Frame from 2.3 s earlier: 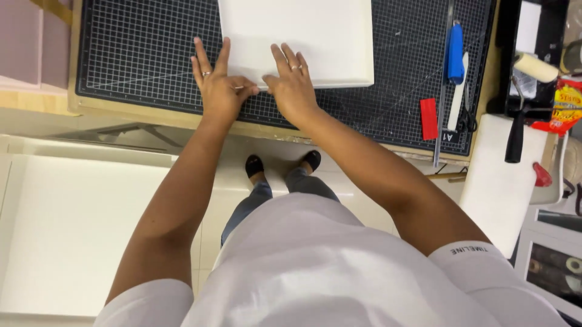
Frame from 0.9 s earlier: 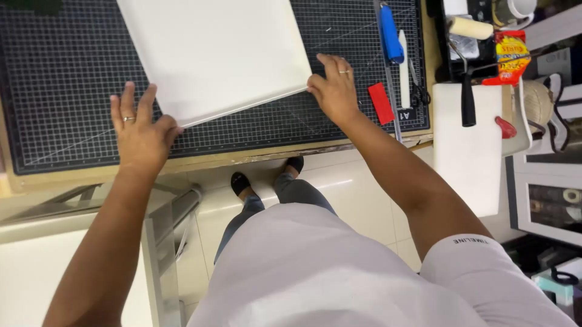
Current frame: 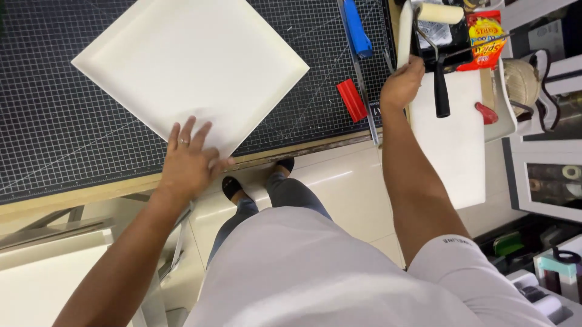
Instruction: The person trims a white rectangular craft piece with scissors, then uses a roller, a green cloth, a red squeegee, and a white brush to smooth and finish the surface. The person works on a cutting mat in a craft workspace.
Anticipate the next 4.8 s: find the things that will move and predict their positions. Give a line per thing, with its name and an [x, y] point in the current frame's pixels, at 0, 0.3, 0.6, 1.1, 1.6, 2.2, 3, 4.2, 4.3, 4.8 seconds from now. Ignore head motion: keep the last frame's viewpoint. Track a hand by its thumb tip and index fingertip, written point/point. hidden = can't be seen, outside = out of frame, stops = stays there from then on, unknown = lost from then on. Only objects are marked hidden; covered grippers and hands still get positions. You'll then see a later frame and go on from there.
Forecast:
white square shallow box tray: [191, 69] [193, 70] [191, 72] [193, 71] [194, 80] [204, 90] [194, 77] [162, 80] [155, 85] [199, 86]
white bone folder: [404, 38] [330, 77] [317, 66] [321, 64] [308, 83] [212, 190] [309, 83] [312, 95] [292, 99] [287, 68]
left hand: [229, 159]/[217, 152] [236, 125]/[230, 104] [237, 125]/[229, 103] [231, 119]/[229, 102] [200, 106]/[216, 105] [193, 109]/[211, 105] [147, 114]/[102, 101] [119, 89]/[82, 70] [137, 108]/[104, 91] [169, 131]/[138, 115]
right hand: [404, 69]/[406, 62] [338, 92]/[338, 84] [322, 86]/[319, 75] [327, 93]/[332, 75] [317, 108]/[320, 89] [249, 202]/[231, 184] [319, 98]/[322, 82] [322, 114]/[321, 93] [306, 113]/[305, 93] [296, 81]/[295, 63]

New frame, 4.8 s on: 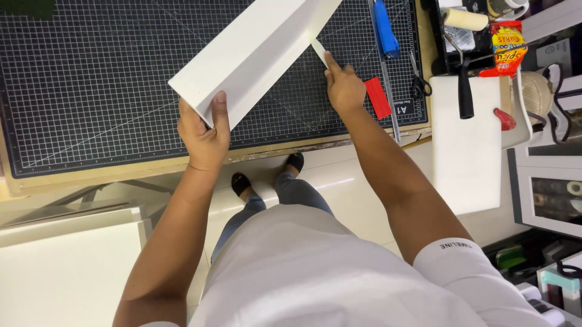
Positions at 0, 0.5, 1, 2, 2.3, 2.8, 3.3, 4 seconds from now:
white square shallow box tray: [253, 56] [256, 54] [259, 62] [261, 60] [259, 61] [246, 71] [239, 76] [224, 86]
white bone folder: [322, 55] [312, 66] [309, 71] [249, 129] [245, 135] [265, 115] [256, 124] [240, 138]
left hand: [219, 99]/[194, 80] [233, 112]/[206, 94] [229, 124]/[214, 120] [225, 123]/[207, 107] [225, 122]/[204, 102] [222, 103]/[216, 89] [223, 106]/[217, 93] [226, 105]/[225, 110]
right hand: [327, 69]/[327, 52] [319, 82]/[319, 65] [310, 89]/[311, 81] [269, 144]/[265, 131] [270, 146]/[265, 137] [274, 138]/[268, 120] [265, 143]/[258, 124] [258, 153]/[239, 132]

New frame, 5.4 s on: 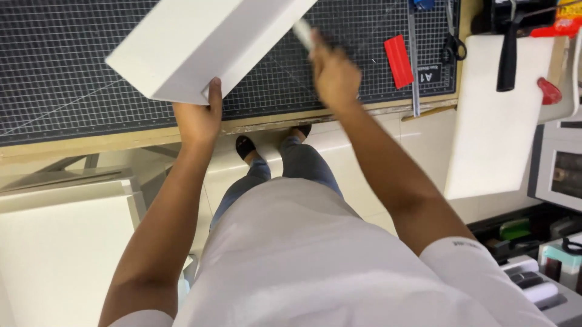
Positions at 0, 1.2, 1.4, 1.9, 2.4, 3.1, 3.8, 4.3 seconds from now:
white square shallow box tray: [209, 45] [234, 36] [222, 35] [235, 23] [233, 26] [238, 20] [224, 38] [220, 42]
white bone folder: [305, 35] [338, 4] outside [327, 4] [287, 52] [243, 95] [255, 88] [233, 117]
left hand: [216, 80]/[205, 67] [223, 84]/[208, 73] [225, 84]/[210, 74] [226, 84]/[210, 71] [224, 84]/[210, 81] [221, 81]/[202, 67] [205, 72]/[195, 55] [206, 73]/[196, 59]
right hand: [309, 59]/[310, 37] [343, 17]/outside [343, 9]/outside [336, 20]/[340, 1] [293, 67]/[296, 51] [259, 109]/[257, 92] [266, 113]/[258, 90] [249, 126]/[244, 106]

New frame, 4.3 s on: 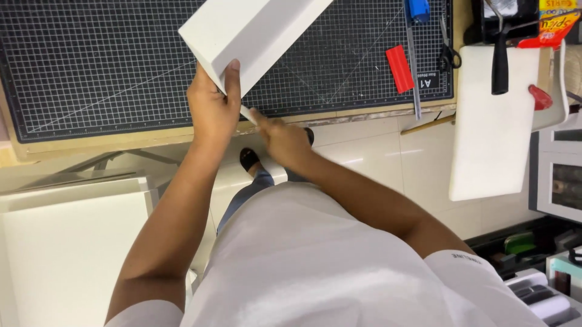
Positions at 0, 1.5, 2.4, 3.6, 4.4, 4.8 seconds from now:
white square shallow box tray: [247, 38] [244, 40] [247, 21] [242, 25] [214, 14] [214, 18]
white bone folder: [249, 115] [286, 66] [273, 81] [251, 108] [314, 42] [348, 12]
left hand: [234, 65]/[225, 53] [234, 64]/[222, 49] [233, 59]/[227, 58] [224, 56]/[218, 48] [243, 85]/[233, 50] [244, 85]/[231, 50]
right hand: [263, 123]/[259, 106] [291, 92]/[292, 75] [287, 93]/[285, 79] [273, 114]/[265, 98] [328, 53]/[321, 45] outside

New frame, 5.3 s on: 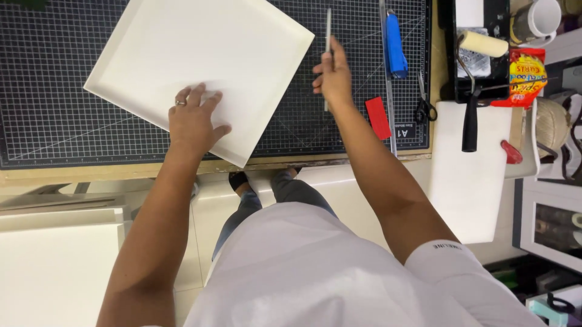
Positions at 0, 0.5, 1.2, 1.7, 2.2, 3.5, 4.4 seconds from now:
white square shallow box tray: [202, 65] [207, 85] [203, 81] [208, 67] [211, 56] [318, 55] [326, 35]
white bone folder: [327, 58] [232, 186] [241, 181] [368, 76] [426, 26] stops
red squeegee: [378, 118] [378, 118] [378, 118] [378, 118] [385, 112] outside [540, 71]
left hand: [228, 125]/[219, 92] [221, 121]/[220, 91] [218, 125]/[220, 101] [232, 181]/[234, 146] [305, 85]/[297, 66] [379, 90]/[417, 37] [437, 85]/[450, 48]
right hand: [325, 56]/[328, 37] [278, 183]/[259, 165] [278, 183]/[263, 163] [362, 88]/[373, 66] [386, 101]/[399, 94] [520, 29]/outside [486, 69]/[517, 42]

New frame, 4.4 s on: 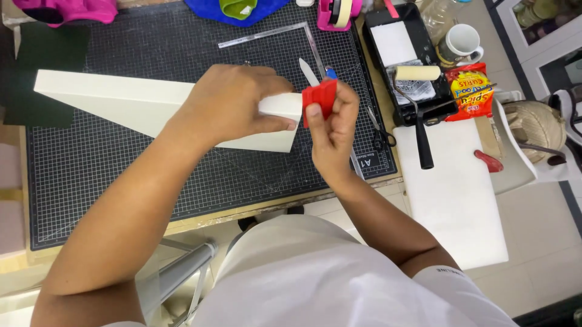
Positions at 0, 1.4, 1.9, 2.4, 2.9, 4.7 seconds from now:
white square shallow box tray: [182, 109] [185, 102] [182, 103] [179, 102] [188, 102] [196, 107]
red squeegee: [318, 100] [328, 81] [323, 108] [311, 127] [302, 140] [350, 95]
left hand: [291, 122]/[291, 95] [291, 118]/[289, 87] stops
right hand: [316, 103]/[331, 81] [316, 92]/[331, 77] [318, 107]/[325, 99] [308, 116]/[307, 117] [299, 132]/[302, 131] [356, 87]/[342, 76]

